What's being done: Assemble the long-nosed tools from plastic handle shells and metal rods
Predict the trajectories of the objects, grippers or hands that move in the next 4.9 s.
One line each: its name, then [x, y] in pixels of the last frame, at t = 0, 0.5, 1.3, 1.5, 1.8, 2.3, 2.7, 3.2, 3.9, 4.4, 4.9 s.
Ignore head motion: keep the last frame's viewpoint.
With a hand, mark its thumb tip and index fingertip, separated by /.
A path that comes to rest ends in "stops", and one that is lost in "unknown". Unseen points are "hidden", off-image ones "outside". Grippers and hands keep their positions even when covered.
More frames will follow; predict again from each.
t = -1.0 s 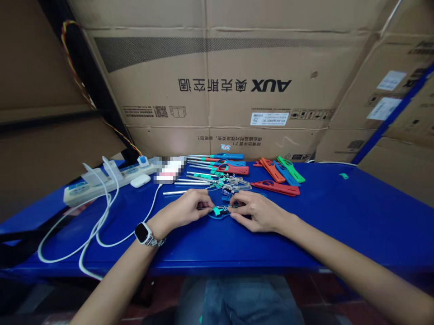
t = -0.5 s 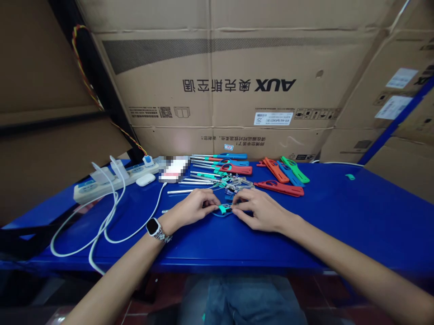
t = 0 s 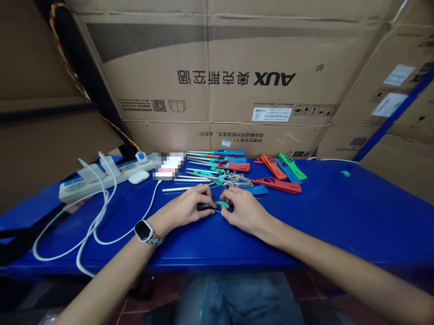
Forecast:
blue plastic handle shell half: [255, 190] [255, 190] [255, 190] [255, 190] [255, 190] [255, 190] [255, 190] [255, 190] [255, 190] [255, 190] [240, 184]
left hand: [215, 210]/[217, 210] [218, 206]/[216, 204] [217, 203]/[213, 207] [217, 203]/[214, 207] [217, 203]/[214, 207] [216, 202]/[215, 207] [215, 201]/[215, 206] [218, 205]/[220, 199] [217, 211]/[218, 204] [208, 206]/[210, 205] [222, 189]/[225, 187]
right hand: [224, 207]/[220, 204] [225, 206]/[222, 205] [223, 202]/[221, 202] [224, 203]/[221, 204] [224, 205]/[223, 206] [225, 203]/[224, 205] [223, 202]/[224, 206] [230, 205]/[220, 196] [232, 206]/[225, 204] [230, 205]/[227, 206] [251, 187]/[241, 184]

